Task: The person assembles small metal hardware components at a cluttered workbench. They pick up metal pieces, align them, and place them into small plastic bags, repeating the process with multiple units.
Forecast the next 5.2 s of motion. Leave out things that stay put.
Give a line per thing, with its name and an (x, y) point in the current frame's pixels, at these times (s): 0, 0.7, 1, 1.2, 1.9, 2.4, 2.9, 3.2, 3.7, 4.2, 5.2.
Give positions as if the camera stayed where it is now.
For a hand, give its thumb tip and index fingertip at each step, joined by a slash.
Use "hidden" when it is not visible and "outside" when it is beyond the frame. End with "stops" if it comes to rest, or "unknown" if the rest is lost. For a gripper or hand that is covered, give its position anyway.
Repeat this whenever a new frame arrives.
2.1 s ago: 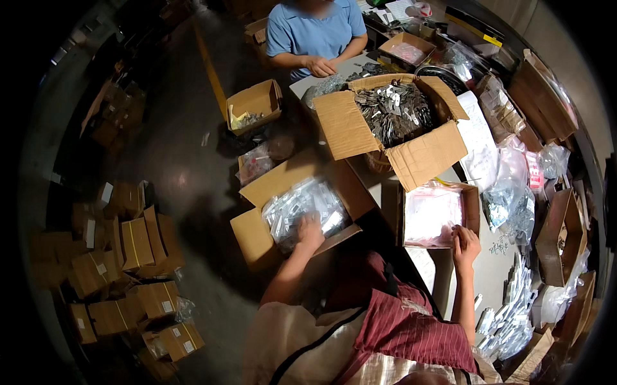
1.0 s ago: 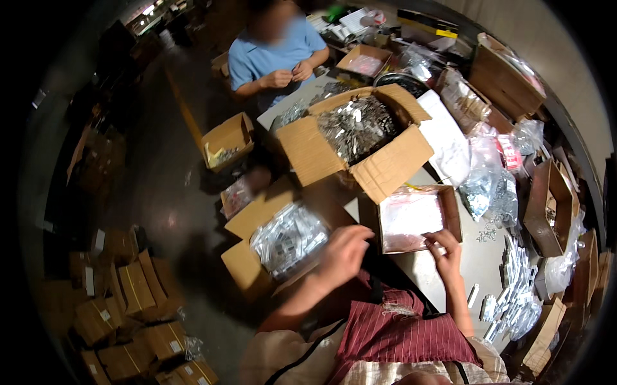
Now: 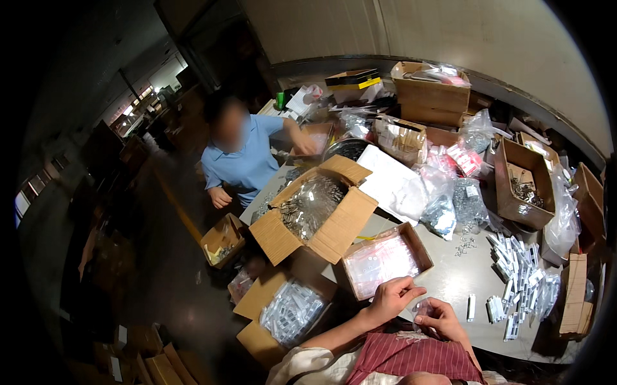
small clear zip bag: (421, 308) (431, 286) (436, 293) (438, 297) (438, 297) (437, 299) (436, 298) stops
pinch of small screws: hidden hidden hidden hidden hidden (466, 248) (472, 266) (481, 278) (478, 268) (472, 275) (480, 282)
left hand: (418, 292)/(413, 290) (428, 292)/(431, 281) (433, 295)/(441, 275) (433, 299)/(446, 282) (438, 299)/(445, 292) (438, 299)/(444, 293) (438, 298)/(444, 292) (438, 295)/(444, 290) stops
right hand: (417, 321)/(417, 311) (445, 303)/(438, 289) (445, 318)/(437, 297) (442, 321)/(436, 300) (469, 287)/(468, 273) (470, 257)/(468, 245) (473, 269)/(474, 265) (487, 265)/(479, 266) (479, 266)/(478, 264) (470, 275)/(482, 274) (484, 275)/(481, 279)

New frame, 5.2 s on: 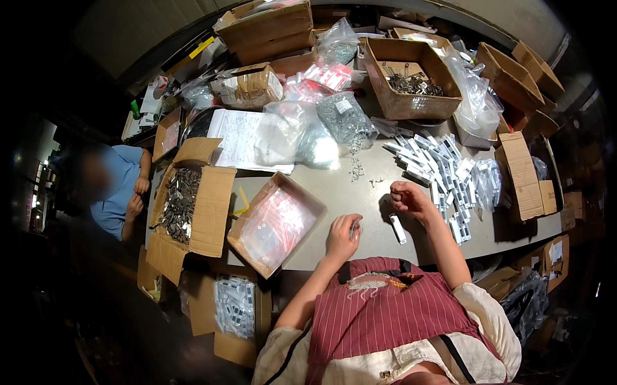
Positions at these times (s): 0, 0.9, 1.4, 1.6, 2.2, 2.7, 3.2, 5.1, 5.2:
small clear zip bag: (354, 228) (354, 226) (369, 216) (369, 219) (357, 219) (364, 220) (366, 222) (381, 222) (381, 222)
stack of white rectangular hardware pieces: (428, 218) (428, 218) (428, 218) (428, 218) (424, 214) (418, 217) (408, 218) (395, 228) (396, 228)
pinch of small screws: (396, 197) (383, 198) (376, 207) (369, 217) hidden hidden hidden hidden hidden
left hand: (356, 228)/(359, 217) (357, 228)/(358, 217) (380, 220)/(376, 206) (380, 221)/(376, 209) (370, 222)/(364, 208) (375, 222)/(370, 209) (375, 224)/(372, 212) (387, 227)/(389, 223) (388, 227)/(391, 223)
right hand: (397, 189)/(396, 194) (381, 197)/(385, 198) (386, 185)/(372, 194) (384, 191)/(362, 193) (421, 219)/(425, 210) (414, 230)/(422, 221) (410, 233)/(411, 225) (401, 227)/(399, 215) (400, 227)/(399, 215)

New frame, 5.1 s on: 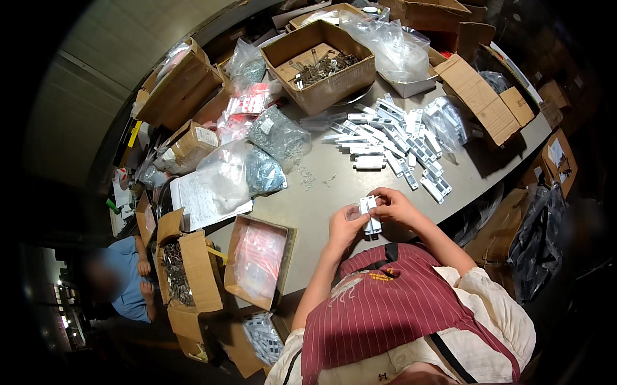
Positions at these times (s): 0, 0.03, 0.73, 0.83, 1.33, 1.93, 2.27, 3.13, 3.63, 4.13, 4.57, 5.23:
small clear zip bag: (354, 214) (354, 214) (359, 228) (363, 229) (366, 230) (353, 229) (352, 210) (345, 223) (318, 245) (281, 287) (256, 339) (268, 348)
stack of white rectangular hardware pieces: (369, 215) (369, 214) (380, 180) (370, 178) (350, 191) (354, 232) (353, 212) (332, 234) (318, 248) (282, 290) (261, 339) (271, 348)
left hand: (361, 216)/(363, 211) (363, 216)/(364, 211) (364, 218)/(371, 207) (366, 219)/(375, 207) (357, 212)/(367, 204) (356, 223)/(364, 207) (351, 214)/(354, 206) (339, 223)/(337, 223) (294, 253)/(296, 248) (263, 294)/(265, 288) (239, 334)/(238, 331) (257, 368)/(253, 366)
right hand: (373, 211)/(369, 199) (373, 211)/(369, 200) (383, 173)/(379, 161) (376, 170)/(371, 158) (351, 184)/(348, 175) (357, 218)/(354, 216) (360, 205)/(360, 201) (350, 223)/(351, 218) (330, 245)/(332, 240) (276, 267)/(282, 267) (277, 239)/(276, 236) (277, 240)/(277, 235)

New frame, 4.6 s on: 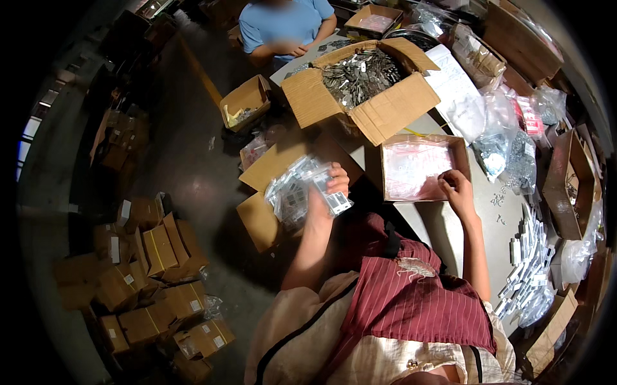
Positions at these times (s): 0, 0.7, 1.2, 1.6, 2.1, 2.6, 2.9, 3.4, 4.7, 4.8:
small clear zip bag: (330, 191) (289, 193) hidden hidden hidden hidden hidden hidden hidden hidden
stack of white rectangular hardware pieces: (334, 197) (290, 196) hidden hidden hidden hidden hidden hidden hidden hidden
small clear zip bag: hidden (435, 177) (452, 176) (463, 211) (466, 258) (479, 259) (472, 257) (482, 241) (478, 245) (473, 248)
left hand: (323, 167)/(332, 165) (259, 189)/(258, 184) (359, 154)/(358, 142) (454, 214)/(458, 199) (465, 229)/(471, 222) (487, 238)/(484, 236) (484, 234)/(480, 232) (481, 240)/(478, 230) (470, 247)/(489, 229) (465, 246)/(488, 228)
right hand: (442, 181)/(442, 178) (436, 180)/(441, 178) (462, 176)/(455, 173) (479, 226)/(471, 222) (469, 262)/(473, 254) (484, 257)/(484, 256) (478, 256)/(477, 252) (491, 258)/(499, 244) (469, 272)/(473, 252) (463, 277)/(470, 251)

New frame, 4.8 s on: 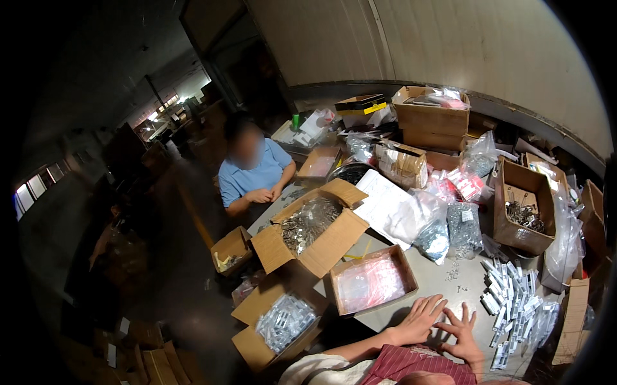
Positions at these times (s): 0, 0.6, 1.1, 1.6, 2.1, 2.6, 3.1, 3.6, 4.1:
small clear zip bag: (439, 323) hidden hidden hidden hidden (418, 321) (414, 317) (442, 314) (437, 311)
pinch of small screws: hidden hidden hidden hidden (469, 276) (468, 286) (469, 298) (447, 309) hidden
left hand: (432, 325)/(446, 301) (438, 325)/(445, 315) (424, 322)/(427, 314) (423, 326)/(427, 321) (428, 326)/(431, 322) (419, 321)/(425, 314) (418, 317)/(423, 311) (448, 318)/(451, 307) (443, 317)/(447, 307)
right hand: (438, 349)/(436, 327) (436, 338)/(435, 329) (457, 294)/(473, 281) (457, 280)/(457, 274) (469, 278)/(468, 275) (481, 277)/(468, 277) (477, 286)/(464, 286) (451, 312)/(445, 310) (482, 319)/(487, 311)

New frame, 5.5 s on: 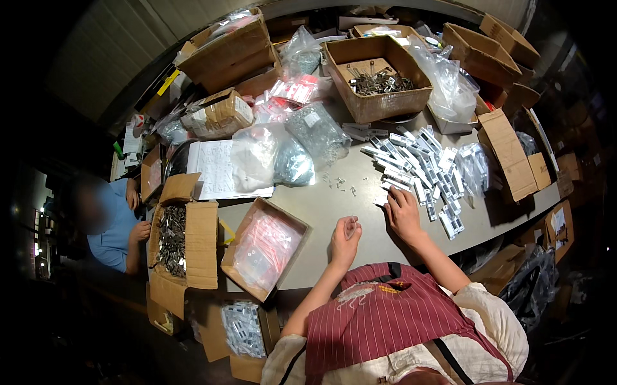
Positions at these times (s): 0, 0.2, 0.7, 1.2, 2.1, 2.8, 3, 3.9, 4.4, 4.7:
small clear zip bag: (351, 228) (352, 228) (373, 219) (381, 218) (370, 219) (365, 218) (362, 219) (380, 225) (381, 226) (372, 234)
stack of white rectangular hardware pieces: (383, 202) (384, 202) (384, 205) (390, 214) (389, 212) (400, 206) (399, 208) (382, 224) (381, 226) hidden
left hand: (360, 227)/(356, 219) (361, 227)/(356, 218) (376, 222)/(376, 212) (379, 219)/(380, 213) (375, 217)/(371, 209) (364, 209)/(369, 199) (360, 206)/(369, 199) (375, 228)/(376, 221) (386, 240)/(391, 241) (381, 240)/(389, 235)
right hand: (388, 206)/(390, 195) (394, 199)/(393, 190) (395, 200)/(391, 186) (395, 215)/(389, 203) (392, 224)/(393, 210) (408, 205)/(393, 200) (408, 207)/(393, 202) (384, 228)/(385, 217) (388, 220)/(379, 212) (379, 236)/(371, 230)

